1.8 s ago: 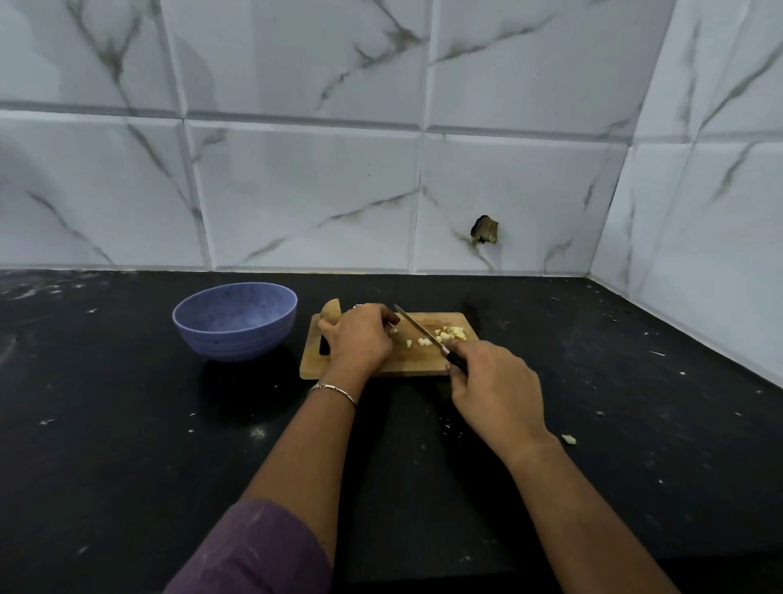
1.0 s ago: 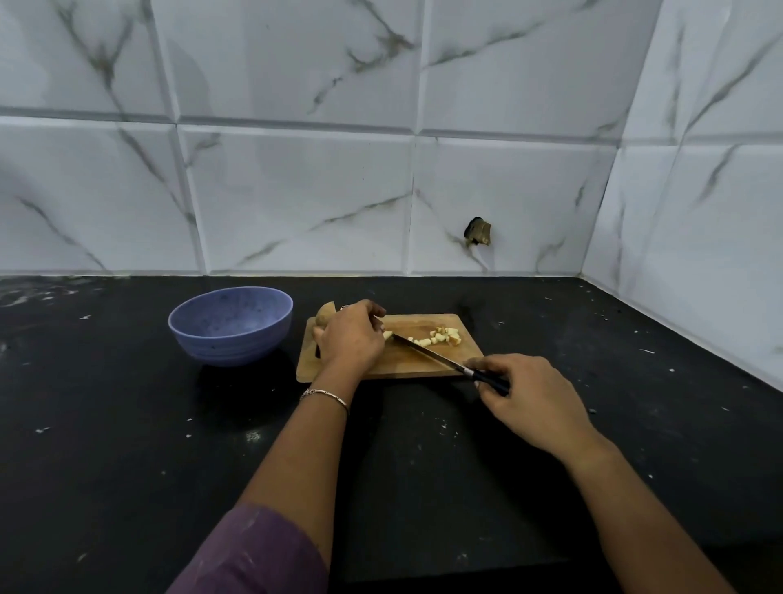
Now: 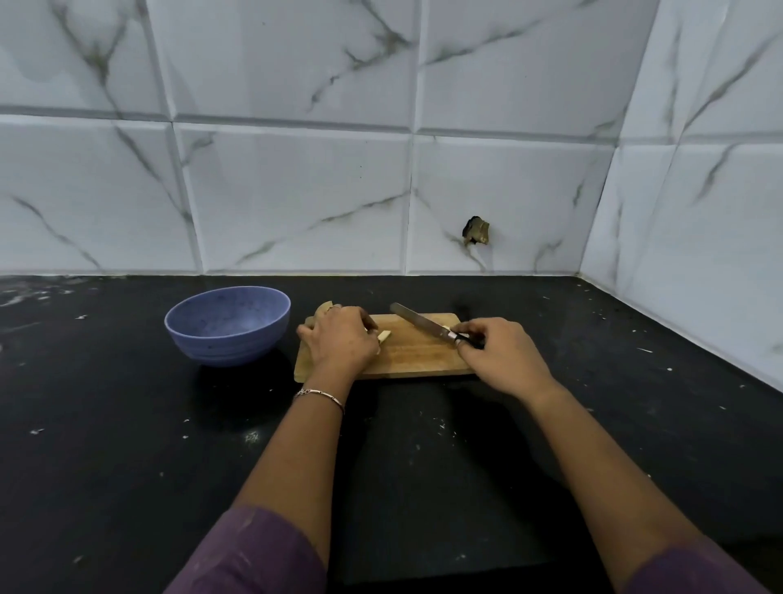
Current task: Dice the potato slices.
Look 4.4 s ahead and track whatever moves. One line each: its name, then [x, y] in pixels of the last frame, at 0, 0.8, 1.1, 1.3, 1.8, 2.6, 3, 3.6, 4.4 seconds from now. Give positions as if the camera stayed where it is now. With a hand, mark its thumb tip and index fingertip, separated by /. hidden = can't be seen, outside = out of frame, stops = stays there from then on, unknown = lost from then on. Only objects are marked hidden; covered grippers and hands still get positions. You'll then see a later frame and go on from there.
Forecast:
black-handled knife: [439, 329] [432, 338] [423, 343] [418, 341] [407, 340] [411, 340] [409, 338] [409, 342] [416, 338]
bunch of potato strips: [383, 336] [406, 339] [404, 339] [403, 340] [406, 339] [399, 340] stops
left hand: [374, 326]/[373, 321] [397, 331]/[395, 332] [396, 330]/[392, 331] [397, 330]/[391, 330] [396, 331]/[392, 331] [392, 331]/[389, 334] [392, 331]/[386, 332] [391, 332]/[384, 334] [385, 329]/[385, 331]
right hand: [457, 339]/[450, 326] [443, 361]/[429, 321] [436, 365]/[421, 326] [435, 368]/[418, 325] [430, 369]/[413, 340] [427, 361]/[412, 325] [431, 362]/[413, 323] [422, 365]/[410, 326] [432, 360]/[416, 320]

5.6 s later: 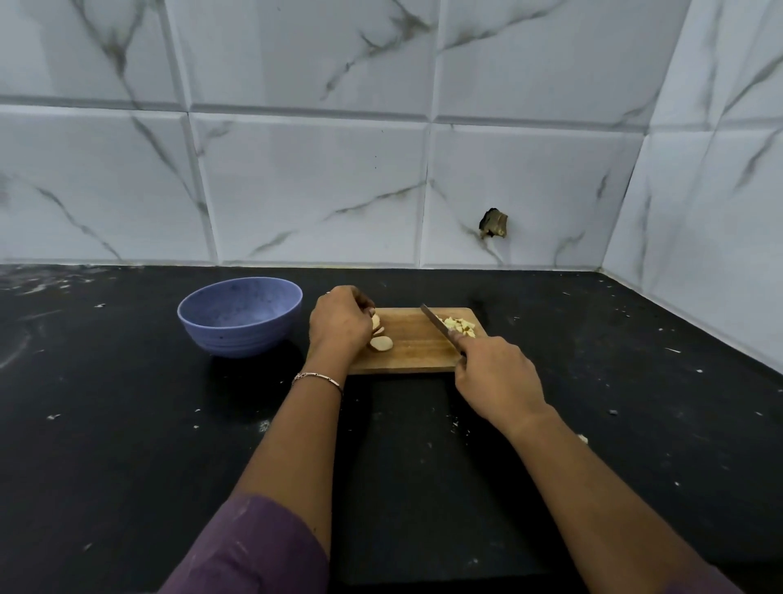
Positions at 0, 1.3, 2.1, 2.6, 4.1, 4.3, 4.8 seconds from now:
black-handled knife: [445, 332] [434, 333] [430, 335] [425, 334] [434, 331] [422, 332] [420, 335]
bunch of potato strips: [376, 323] [415, 333] stops
left hand: [365, 305]/[371, 303] [414, 325]/[407, 327] [407, 326]/[403, 327] [401, 326]/[407, 325] [409, 326]/[401, 326] stops
right hand: [460, 347]/[445, 315] [444, 347]/[433, 311] [441, 351]/[429, 317] [441, 354]/[426, 317] [445, 347]/[434, 310] [434, 347]/[423, 310] [433, 354]/[419, 322]

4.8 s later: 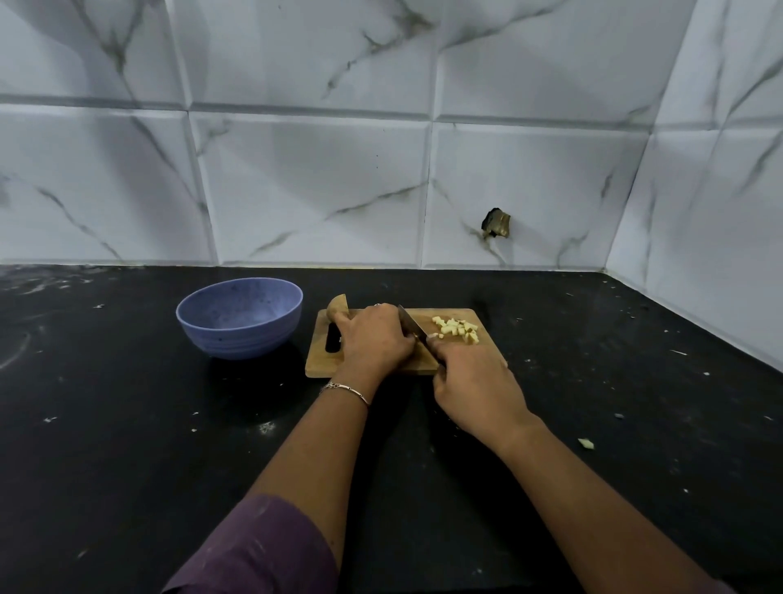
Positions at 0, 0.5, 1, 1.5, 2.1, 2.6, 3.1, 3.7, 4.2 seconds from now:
black-handled knife: [422, 337] [430, 333] [418, 338] [449, 336] [427, 329] [419, 335] [412, 339] [427, 352] [414, 347]
small potato slice: hidden hidden [383, 346] [383, 346] [383, 346] [383, 346] [390, 345] [407, 348] [406, 348]
left hand: [411, 326]/[403, 329] [411, 327]/[404, 329] [380, 303]/[388, 303] [378, 303]/[385, 301] [342, 304]/[360, 294] [363, 337]/[367, 324] [387, 338]/[371, 332] [396, 341]/[393, 340] [397, 344]/[395, 337]
right hand: [435, 356]/[421, 324] [451, 356]/[430, 319] [438, 360]/[421, 324] [462, 353]/[449, 321] [441, 347]/[429, 307] [432, 348]/[425, 309] [429, 359]/[414, 322] [443, 373]/[429, 338] [434, 375]/[419, 344]

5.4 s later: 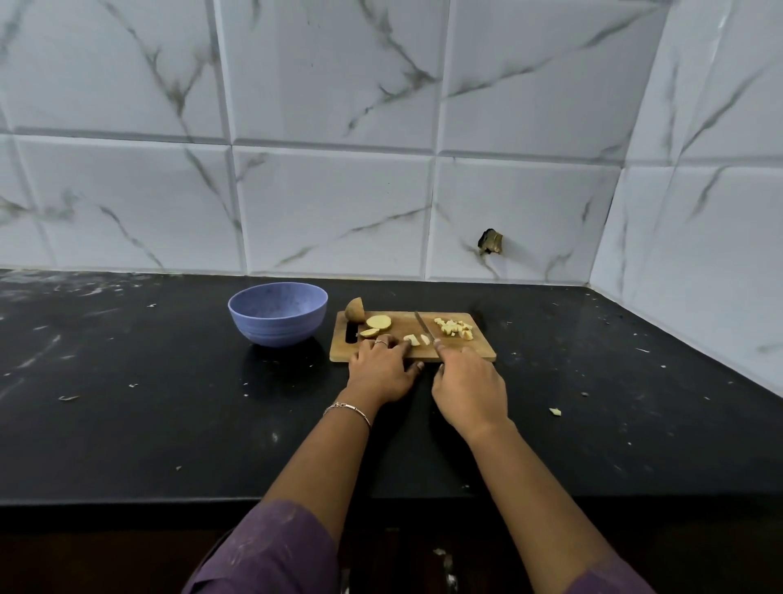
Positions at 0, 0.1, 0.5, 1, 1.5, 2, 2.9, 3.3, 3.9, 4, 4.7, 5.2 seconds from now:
black-handled knife: [431, 336] [429, 339] [422, 345] [415, 342] [411, 341] [417, 352] [448, 329] [455, 327] [451, 331] [450, 332] [443, 339] [435, 335]
left hand: [421, 361]/[408, 337] [421, 360]/[407, 339] [418, 358]/[406, 339] [416, 359]/[408, 340] [412, 358]/[408, 343] [417, 359]/[405, 342] [421, 349]/[416, 340] [424, 336]/[413, 333] [422, 331]/[424, 329] [421, 330]/[420, 329] [423, 336]/[422, 336] [421, 337]/[419, 336]
right hand: [439, 360]/[435, 327] [438, 360]/[436, 330] [433, 363]/[428, 341] [425, 372]/[420, 359] [417, 371]/[412, 359] [424, 382]/[418, 369] [459, 342]/[455, 328] [463, 339]/[461, 327] [459, 339]/[454, 316] [458, 342]/[452, 317] [454, 353]/[445, 329] [451, 354]/[438, 334]

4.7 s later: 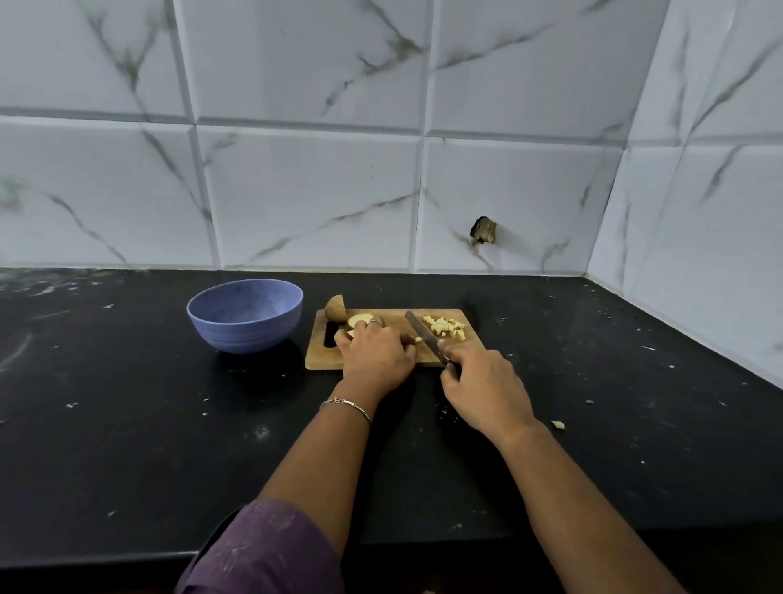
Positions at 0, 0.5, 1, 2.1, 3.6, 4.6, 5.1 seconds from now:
black-handled knife: [432, 343] [424, 338] [426, 338] [429, 338] [428, 354] [441, 368] [454, 357]
small potato slice: [416, 339] [416, 340] [413, 340] [410, 341] [396, 338] stops
left hand: [411, 338]/[409, 337] [408, 339]/[406, 338] [401, 330]/[401, 333] [396, 334]/[390, 345] [384, 322]/[389, 316] [381, 334]/[382, 319] [392, 331]/[386, 329]
right hand: [444, 359]/[435, 331] [441, 360]/[427, 336] [443, 354]/[431, 325] [445, 357]/[434, 325] [441, 365]/[433, 336] [454, 382]/[447, 353] [465, 370]/[460, 338]

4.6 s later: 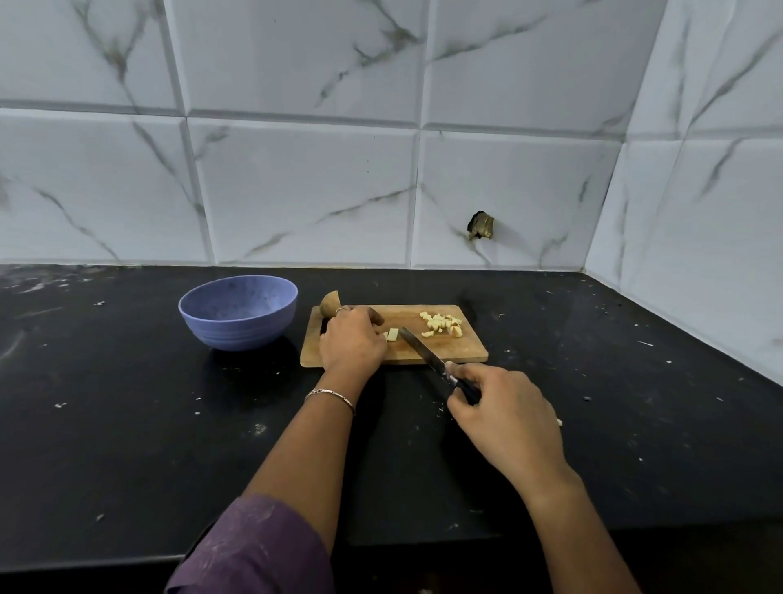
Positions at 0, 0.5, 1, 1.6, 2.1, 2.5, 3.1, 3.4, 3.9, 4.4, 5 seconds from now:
black-handled knife: [438, 365] [451, 354] [443, 335] [430, 331] [417, 337] [412, 336] [406, 338] [413, 342] [418, 340] [408, 343] [417, 343]
small potato slice: [391, 334] [393, 334] [392, 334] [407, 337] [405, 338] stops
left hand: [378, 330]/[379, 316] [388, 327]/[383, 326] [387, 326]/[375, 320] [397, 330]/[397, 325] [393, 327]/[388, 333] [395, 330]/[387, 338] [401, 343]/[393, 343] [407, 354]/[392, 338] [400, 353]/[390, 339] stops
right hand: [451, 379]/[444, 350] [463, 367]/[457, 335] [449, 347]/[444, 322] [439, 346]/[430, 316] [431, 354]/[422, 320] [428, 362]/[416, 327] [429, 362]/[413, 344] [433, 366]/[421, 354] [433, 360]/[427, 339] [423, 371]/[416, 356] [431, 366]/[423, 349]

